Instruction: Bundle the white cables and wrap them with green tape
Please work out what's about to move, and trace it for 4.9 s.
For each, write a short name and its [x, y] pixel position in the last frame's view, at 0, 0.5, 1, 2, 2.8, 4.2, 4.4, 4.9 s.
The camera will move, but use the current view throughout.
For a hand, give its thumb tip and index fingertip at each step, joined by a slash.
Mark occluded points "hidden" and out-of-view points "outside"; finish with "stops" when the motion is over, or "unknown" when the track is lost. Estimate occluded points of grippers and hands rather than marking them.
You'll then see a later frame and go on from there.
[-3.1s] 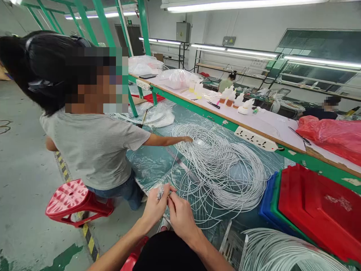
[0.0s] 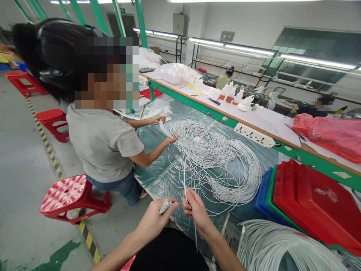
bundle of white cables: [165, 207] [179, 202] [178, 212] [183, 191] [183, 196] [178, 201] stops
loose white cable: [187, 197] [191, 198] [205, 191] [195, 187] [204, 177] [196, 190] [198, 188] [199, 185]
left hand: [178, 204]/[180, 210] [188, 199]/[183, 210] [188, 214]/[175, 222] [193, 191]/[190, 199] [193, 193]/[189, 205] [183, 198]/[180, 204] stops
right hand: [186, 190]/[186, 199] [191, 176]/[191, 179] [204, 168]/[205, 171] [193, 193]/[197, 203] [212, 166]/[200, 169] [196, 198]/[185, 203] [198, 199]/[187, 204] [200, 196]/[190, 204]

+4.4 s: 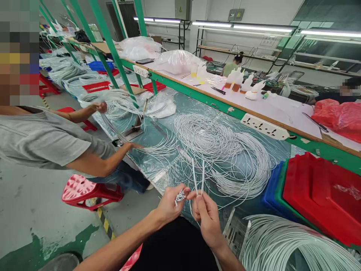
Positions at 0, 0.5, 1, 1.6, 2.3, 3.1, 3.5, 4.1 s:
bundle of white cables: [180, 197] [180, 197] [179, 196] [180, 195] [179, 196] [174, 181] [175, 181] [176, 179]
loose white cable: [199, 184] [200, 181] [200, 178] [201, 179] [201, 180] [191, 185] [187, 185] hidden
left hand: [186, 193]/[183, 200] [186, 193]/[183, 201] [185, 191]/[183, 199] [186, 191]/[182, 198] [187, 189]/[181, 199] [184, 173]/[189, 178] [187, 174]/[191, 179] [190, 174]/[180, 188]
right hand: [199, 196]/[187, 200] [201, 192]/[191, 200] [200, 189]/[191, 197] [201, 189]/[192, 197] [201, 189]/[192, 197] [192, 192]/[185, 203] [190, 193]/[182, 207] [181, 197]/[171, 199]

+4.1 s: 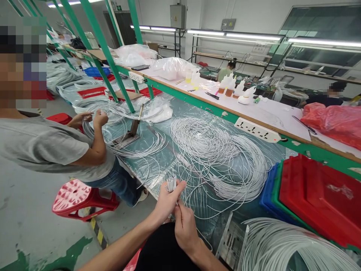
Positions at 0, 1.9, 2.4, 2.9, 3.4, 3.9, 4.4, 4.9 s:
bundle of white cables: [171, 186] hidden hidden [88, 236] [127, 195] [130, 194] [137, 192] [142, 194]
right hand: [176, 205]/[167, 207] [181, 191]/[181, 188] [174, 195]/[174, 191] [162, 182]/[157, 188] [154, 199]/[150, 213] [156, 206]/[153, 220] [159, 194]/[152, 202] [153, 200]/[142, 204]

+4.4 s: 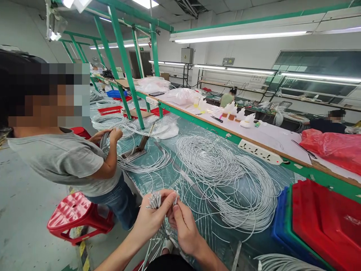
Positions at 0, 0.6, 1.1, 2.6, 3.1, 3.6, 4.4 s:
bundle of white cables: [155, 202] [158, 205] [154, 204] hidden hidden [147, 198] [162, 205]
left hand: [176, 194]/[177, 204] [175, 201]/[176, 205] [158, 190]/[165, 198] unknown
right hand: [174, 206]/[165, 214] [168, 211]/[156, 215] [161, 218]/[157, 229] unknown

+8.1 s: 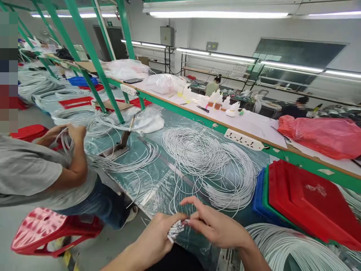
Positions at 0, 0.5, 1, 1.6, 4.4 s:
bundle of white cables: [175, 230] [171, 224] [168, 218] [156, 208] [129, 223]
right hand: [191, 220]/[182, 206] [193, 192]/[182, 190] [193, 186]/[184, 195] [165, 213]/[153, 203] [176, 194]/[173, 204]

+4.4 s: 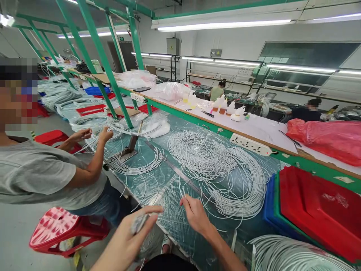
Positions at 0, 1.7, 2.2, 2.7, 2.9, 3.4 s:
bundle of white cables: [139, 224] hidden [155, 214] [154, 212] [157, 210] [158, 207]
right hand: [183, 199]/[180, 209] [211, 184]/[206, 200] [178, 210]/[173, 225] unknown

